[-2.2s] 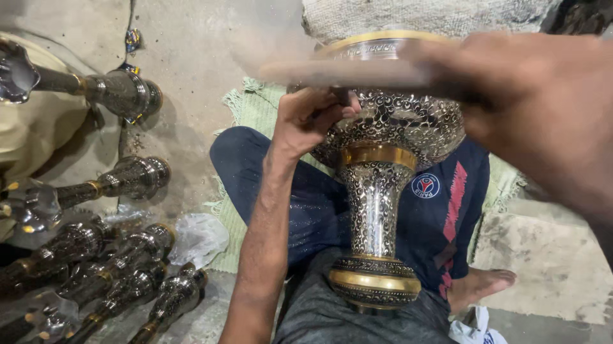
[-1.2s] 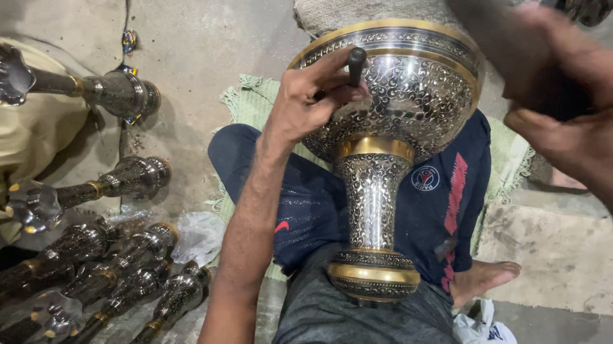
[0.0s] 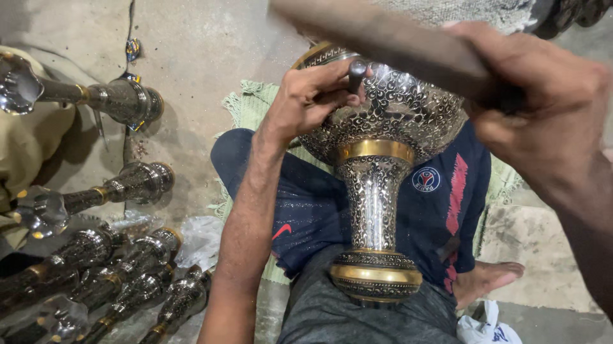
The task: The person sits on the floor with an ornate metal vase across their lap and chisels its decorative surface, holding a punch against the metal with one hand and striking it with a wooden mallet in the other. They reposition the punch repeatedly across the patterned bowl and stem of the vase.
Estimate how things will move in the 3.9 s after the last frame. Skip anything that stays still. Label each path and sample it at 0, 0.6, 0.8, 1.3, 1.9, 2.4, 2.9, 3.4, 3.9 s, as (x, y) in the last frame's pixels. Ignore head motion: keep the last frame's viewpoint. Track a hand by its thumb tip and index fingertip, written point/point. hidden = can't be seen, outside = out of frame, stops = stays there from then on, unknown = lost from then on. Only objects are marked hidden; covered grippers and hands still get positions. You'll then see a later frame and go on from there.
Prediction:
flat wooden mallet: (402, 48) (442, 62) (476, 74) (473, 58) (463, 78) (456, 63) (431, 77) (463, 63) (467, 76)
dark metal punch: (356, 76) (352, 68) (372, 73) (364, 78) (370, 88) (369, 85) (371, 90) (371, 85) (386, 89)
left hand: (350, 93)/(359, 63) (348, 83)/(359, 55) (369, 90)/(373, 55) (367, 96)/(366, 63) (369, 102)/(370, 72) (372, 103)/(369, 72) (372, 99)/(380, 83) (367, 100)/(375, 72) (382, 100)/(387, 70)
right hand: (485, 97)/(446, 33) (511, 114)/(489, 50) (534, 119)/(511, 50) (542, 94)/(504, 33) (512, 117)/(527, 93) (487, 136)/(516, 112) (487, 136)/(505, 113) (490, 128)/(517, 102) (505, 128)/(522, 91)

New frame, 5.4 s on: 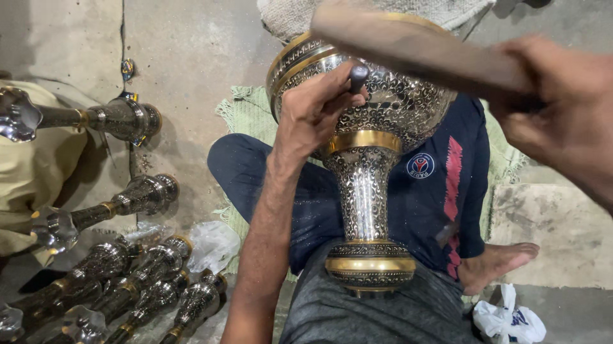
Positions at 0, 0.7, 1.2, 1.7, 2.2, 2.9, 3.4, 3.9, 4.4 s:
flat wooden mallet: (429, 55) (451, 52) (464, 41) (438, 59) (516, 38) (445, 47) (537, 13) (467, 21) (513, 130)
dark metal punch: (357, 78) (355, 64) (357, 63) (361, 66) (363, 68) (348, 65) (347, 56) (320, 55) (348, 104)
left hand: (356, 94)/(354, 63) (352, 86)/(347, 48) (347, 83)/(353, 45) (341, 85)/(355, 52) (354, 87)/(361, 53) (340, 74)/(350, 58) (343, 74)/(338, 40) (332, 73)/(320, 43) (370, 105)/(352, 85)
right hand: (503, 99)/(494, 66) (504, 90)/(512, 49) (487, 98)/(497, 78) (479, 106)/(492, 76) (488, 101)/(494, 69) (521, 83)/(514, 46) (511, 61)/(503, 27) (507, 66)/(500, 23) (433, 174)/(444, 165)

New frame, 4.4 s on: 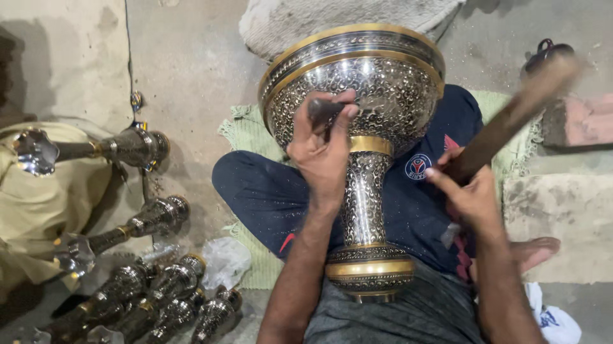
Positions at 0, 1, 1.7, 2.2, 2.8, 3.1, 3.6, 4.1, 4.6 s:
flat wooden mallet: (508, 119) (368, 110) (360, 123) (371, 127) (403, 104) (388, 114) (386, 134) (369, 130) (372, 140)
dark metal punch: (328, 110) (342, 140) (344, 146) (344, 150) (345, 133) (343, 132) (344, 154) (344, 155) (342, 159)
left hand: (349, 109)/(329, 91) (349, 121)/(340, 115) (346, 132)/(347, 130) (350, 133)/(356, 136) (365, 135)/(354, 125) (361, 134)/(339, 117) (352, 139)/(346, 136) (353, 138)/(349, 138) (357, 141)/(353, 140)
right hand: (431, 172)/(442, 162) (481, 134)/(428, 81) (467, 130)/(422, 96) (483, 133)/(433, 101) (475, 128)/(446, 83) (470, 124)/(428, 94) (472, 133)/(417, 109) (467, 150)/(429, 111) (458, 151)/(430, 115)

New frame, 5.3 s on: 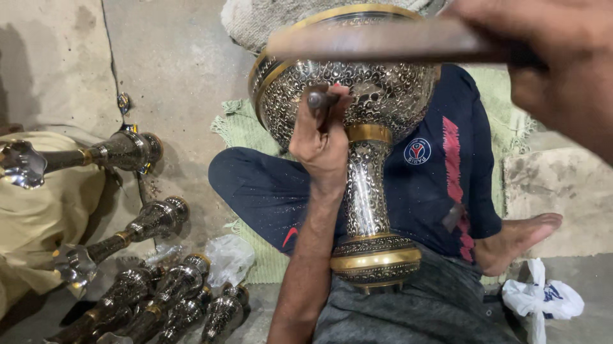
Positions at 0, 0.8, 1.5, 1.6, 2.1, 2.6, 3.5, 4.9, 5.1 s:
flat wooden mallet: (402, 43) (346, 27) (375, 75) (370, 66) (389, 57) (403, 64) (296, 42) (463, 115) (469, 102)
dark metal punch: (323, 100) (321, 95) (320, 111) (320, 107) (327, 92) (325, 106) (317, 86) (431, 80) (436, 84)
left hand: (338, 99)/(328, 85) (337, 100)/(323, 85) (328, 95)/(326, 97) (339, 98)/(328, 91) (341, 99)/(333, 88) (341, 93)/(336, 88) (334, 91)/(321, 79) (407, 91)/(440, 64) (408, 94)/(438, 67)
right hand: (476, 48)/(443, 10) (472, 62)/(435, 19) (483, 75)/(416, 31) (491, 63)/(426, 33) (487, 67)/(450, 34) (498, 66)/(463, 48) (439, 55)/(427, 34) (469, 165)/(482, 147) (478, 157)/(492, 131)

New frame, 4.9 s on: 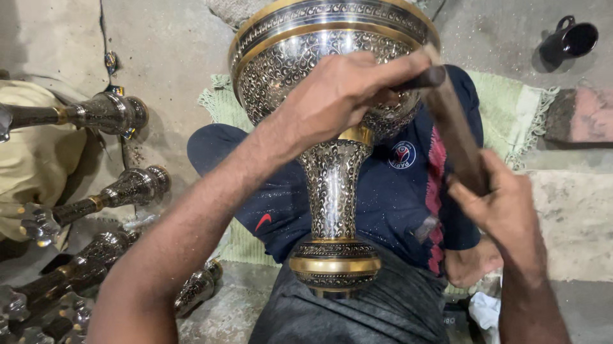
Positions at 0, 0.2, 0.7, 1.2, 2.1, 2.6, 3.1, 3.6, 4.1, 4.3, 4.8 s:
flat wooden mallet: (455, 122) (462, 110) (539, 106) (504, 95) (509, 76) (584, 100) (558, 102) (513, 80) (498, 66) (523, 65) (553, 80)
dark metal punch: (417, 80) (423, 86) (428, 80) (428, 82) (425, 57) (434, 66) (435, 68) (436, 69) (431, 51) (439, 49) (440, 51)
left hand: (390, 89)/(427, 63) (392, 92)/(426, 67) (399, 87)/(428, 65) (401, 90)/(435, 64) (398, 68)/(436, 46) (398, 83)/(440, 43) (393, 83)/(438, 47) (398, 84)/(439, 51) (413, 78)/(440, 36) (415, 76)/(445, 28) (417, 76)/(446, 36)
right hand: (452, 178)/(469, 160) (461, 172)/(481, 146) (476, 163)/(502, 154) (467, 156)/(492, 149) (495, 155)/(519, 138) (486, 143)/(507, 135) (478, 150)/(496, 147) (486, 144)/(499, 130) (498, 149)/(507, 121) (485, 131)/(512, 102) (480, 128)/(496, 120)

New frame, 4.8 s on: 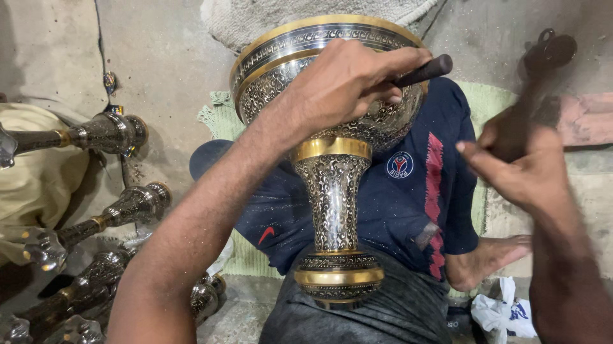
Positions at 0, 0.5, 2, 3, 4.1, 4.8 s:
flat wooden mallet: (532, 96) (533, 83) (445, 88) (476, 80) (465, 68) (492, 68)
dark metal punch: (424, 72) (424, 74) (399, 85) (402, 84) (380, 77) (373, 77)
left hand: (405, 94)/(429, 58) (399, 94)/(429, 58) (375, 97)/(406, 71) (386, 104)/(399, 76) (380, 95)/(386, 59) (372, 94)/(372, 56)
right hand: (467, 141)/(481, 133) (471, 135)/(492, 128) (465, 157)/(473, 129) (474, 148)/(490, 136) (493, 134)/(504, 105) (497, 112)/(506, 93)

